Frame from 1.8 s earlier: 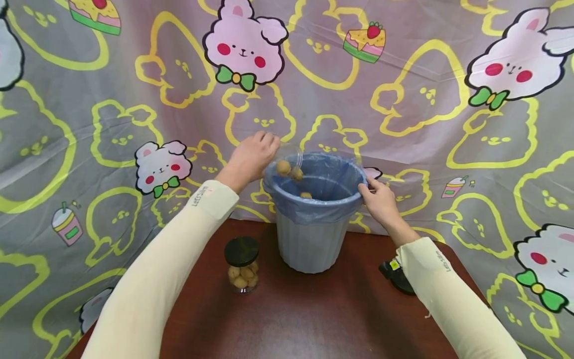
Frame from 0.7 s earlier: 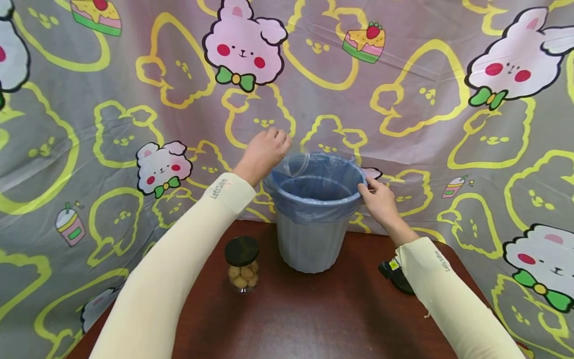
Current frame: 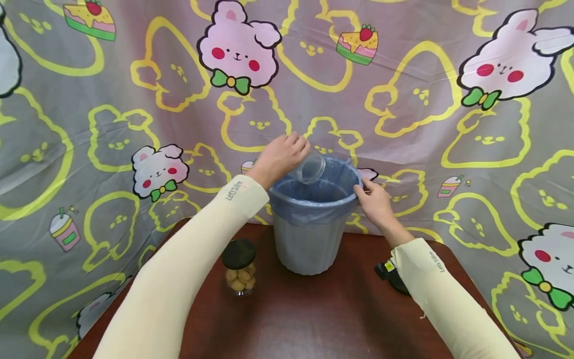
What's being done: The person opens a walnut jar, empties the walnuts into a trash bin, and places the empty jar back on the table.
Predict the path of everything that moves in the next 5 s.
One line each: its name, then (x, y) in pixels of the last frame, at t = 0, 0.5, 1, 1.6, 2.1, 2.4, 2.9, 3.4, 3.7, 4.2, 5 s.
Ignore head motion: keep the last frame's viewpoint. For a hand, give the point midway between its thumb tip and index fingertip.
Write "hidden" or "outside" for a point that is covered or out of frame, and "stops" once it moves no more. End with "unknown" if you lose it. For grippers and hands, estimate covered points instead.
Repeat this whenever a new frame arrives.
clear plastic jar: (307, 165) (292, 164) (307, 169) (298, 169) (305, 161) (299, 170) (296, 165) (292, 166) (288, 166) (280, 162) (275, 167)
left hand: (300, 146) (285, 147) (298, 151) (291, 152) (296, 145) (291, 151) (286, 148) (280, 151) (275, 161) (270, 165) (265, 168)

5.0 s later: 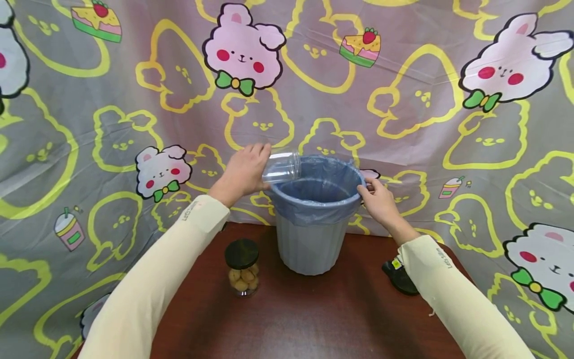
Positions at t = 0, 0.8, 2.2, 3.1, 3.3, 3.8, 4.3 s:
clear plastic jar: (280, 168) (275, 167) (259, 211) (292, 257) (299, 264) (319, 274) (331, 278)
left hand: (269, 168) (265, 171) (254, 220) (291, 263) (298, 269) (318, 279) (329, 282)

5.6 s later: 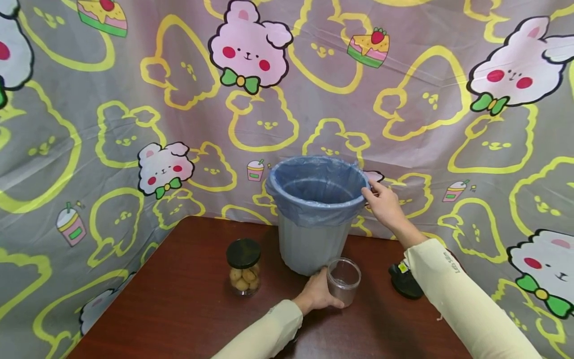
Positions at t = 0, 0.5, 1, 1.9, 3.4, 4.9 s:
left hand: (338, 288) (339, 288) (327, 292) (289, 251) (235, 279) (245, 282)
right hand: (366, 183) (367, 182) (368, 182) (361, 217) (275, 259) (253, 258)

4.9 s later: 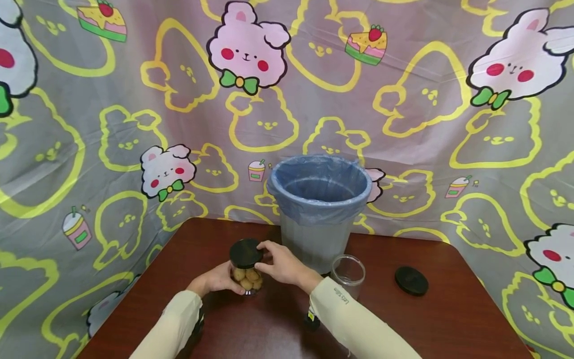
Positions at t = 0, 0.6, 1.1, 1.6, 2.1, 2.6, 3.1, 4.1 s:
clear plastic jar of walnuts: (248, 273) (249, 272) (251, 271) (254, 268) (260, 266) (269, 266) (277, 268) (295, 266)
black jar lid: (247, 252) (250, 251) (254, 249) (259, 247) (268, 246) (279, 246) (290, 246) (313, 246)
left hand: (248, 281) (247, 279) (247, 275) (248, 274) (254, 277) (261, 282) (269, 281) (288, 276)
right hand: (255, 258) (260, 256) (264, 256) (270, 252) (278, 253) (291, 252) (302, 254) (323, 255)

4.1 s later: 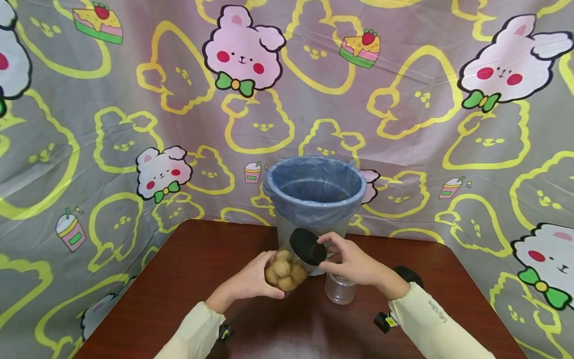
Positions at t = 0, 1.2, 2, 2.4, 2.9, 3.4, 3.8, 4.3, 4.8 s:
clear plastic jar of walnuts: (291, 266) (308, 264) (314, 268) (314, 268) (315, 268) (314, 269) (315, 270) (314, 271) (314, 264)
black jar lid: (308, 246) (326, 244) (331, 244) (333, 245) (332, 246) (332, 247) (331, 246) (331, 248) (335, 240)
left hand: (283, 277) (302, 276) (309, 280) (310, 279) (311, 278) (311, 280) (312, 280) (311, 278) (312, 272)
right hand: (318, 255) (327, 249) (326, 244) (326, 244) (326, 244) (325, 246) (325, 245) (324, 247) (330, 237)

